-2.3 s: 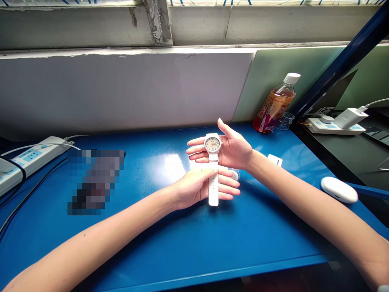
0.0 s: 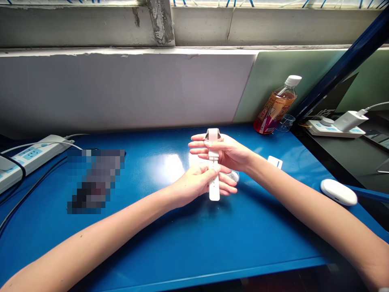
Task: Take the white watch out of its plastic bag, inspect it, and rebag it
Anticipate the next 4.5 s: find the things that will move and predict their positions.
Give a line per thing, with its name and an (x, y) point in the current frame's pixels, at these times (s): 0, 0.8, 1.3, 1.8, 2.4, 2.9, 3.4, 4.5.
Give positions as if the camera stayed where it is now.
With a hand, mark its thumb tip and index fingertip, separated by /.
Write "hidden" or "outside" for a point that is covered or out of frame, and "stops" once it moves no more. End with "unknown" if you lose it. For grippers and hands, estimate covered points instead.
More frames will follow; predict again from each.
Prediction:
white wristwatch: (213, 152) (214, 153) (214, 152) (216, 151) (215, 150) (212, 149) (229, 138) (223, 156)
left hand: (229, 166)/(234, 176) (226, 172)/(238, 176) (225, 173)/(237, 178) (224, 172)/(236, 179) (225, 172)/(236, 178) (225, 165)/(231, 177) (208, 150)/(231, 166) (231, 169)/(236, 181)
right hand: (204, 144)/(194, 139) (203, 153)/(193, 143) (203, 153)/(191, 145) (206, 150)/(193, 142) (208, 138)/(191, 142) (214, 125)/(196, 134) (234, 116)/(226, 129) (234, 146)/(220, 141)

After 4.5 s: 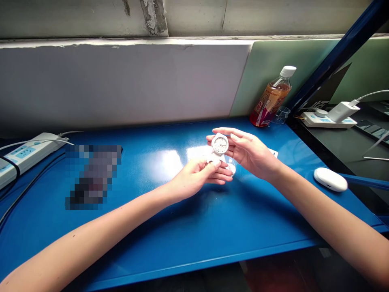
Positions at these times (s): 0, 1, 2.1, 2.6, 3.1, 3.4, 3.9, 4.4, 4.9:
white wristwatch: (219, 148) (225, 161) (227, 160) (228, 161) (225, 163) (224, 163) (223, 164) (221, 163) (218, 164)
left hand: (228, 159)/(232, 171) (214, 166)/(219, 157) (215, 173)/(213, 156) (215, 177)/(212, 157) (215, 177)/(212, 157) (215, 177)/(213, 158) (215, 177)/(213, 158) (215, 176)/(212, 158) (216, 180)/(212, 156)
right hand: (229, 137)/(216, 133) (226, 163)/(222, 158) (234, 155)/(232, 155) (233, 163)/(227, 155) (230, 168)/(223, 163) (230, 166)/(223, 165) (234, 164)/(225, 158) (229, 170)/(218, 154) (232, 162)/(223, 150)

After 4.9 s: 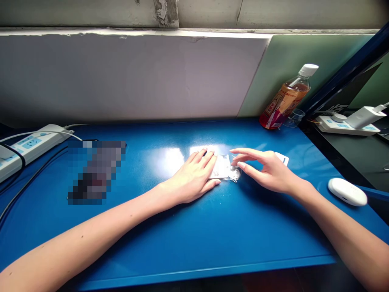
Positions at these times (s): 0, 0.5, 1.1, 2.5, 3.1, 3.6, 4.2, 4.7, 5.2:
right hand: (239, 165)/(229, 152) (240, 163)/(231, 156) (232, 176)/(225, 166) (232, 176)/(222, 169) (231, 176)/(222, 169) (229, 176)/(223, 168) (231, 177)/(222, 165) (230, 177)/(223, 164) (222, 189)/(222, 165)

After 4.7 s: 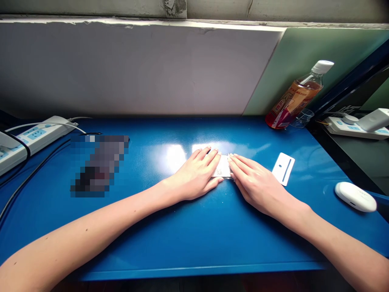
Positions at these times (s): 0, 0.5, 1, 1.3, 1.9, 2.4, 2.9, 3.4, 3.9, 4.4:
white wristwatch: hidden hidden hidden hidden (231, 171) (239, 169) (231, 169) (226, 170) (223, 170) (218, 167)
clear plastic bag with white paper insert: (221, 166) (221, 166) (222, 166) (224, 165) (228, 168) (239, 172) (233, 174) (227, 173) (224, 173) (219, 169)
left hand: (224, 180)/(221, 156) (223, 180)/(221, 156) (222, 179)/(221, 156) (223, 177)/(222, 157) (221, 179)/(231, 154) (225, 186)/(238, 155) (227, 197)/(230, 154) (222, 193)/(223, 156) (220, 197)/(219, 154) (216, 196)/(210, 151)
right hand: (233, 176)/(226, 163) (224, 188)/(225, 163) (227, 178)/(222, 165) (239, 163)/(227, 156) (243, 160)/(236, 159) (252, 156)/(248, 158) (237, 154)/(234, 154) (231, 176)/(227, 153) (230, 191)/(227, 152) (229, 191)/(226, 153)

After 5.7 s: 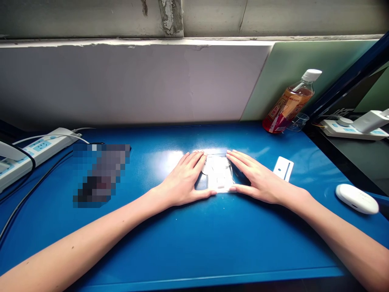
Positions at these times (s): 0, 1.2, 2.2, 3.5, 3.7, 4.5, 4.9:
white wristwatch: (218, 171) (217, 169) (213, 163) stops
clear plastic bag with white paper insert: (219, 173) (218, 172) (213, 163) (216, 164) stops
left hand: (217, 195)/(210, 157) (217, 197)/(208, 156) (201, 171)/(203, 156) (210, 180)/(204, 155) stops
right hand: (230, 189)/(225, 155) (228, 188)/(225, 155) (230, 178)/(230, 160) (233, 178)/(225, 155) stops

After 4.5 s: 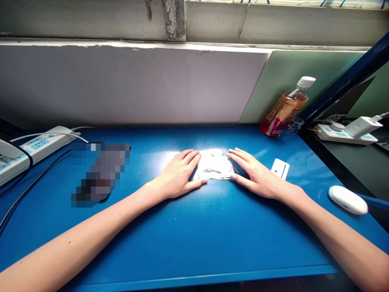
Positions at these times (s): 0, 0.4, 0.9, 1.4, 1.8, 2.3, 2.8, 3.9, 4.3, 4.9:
left hand: (207, 182)/(204, 156) (207, 182)/(201, 156) (206, 182)/(204, 158) (205, 175)/(206, 161) (201, 170)/(204, 155) (206, 182)/(206, 158) stops
right hand: (231, 177)/(225, 155) (231, 177)/(227, 155) (231, 176)/(226, 155) (234, 177)/(227, 169) (238, 167)/(236, 164) (235, 165)/(229, 156) (231, 182)/(222, 163) (230, 180)/(223, 157) (229, 180)/(225, 156) (229, 179)/(227, 153)

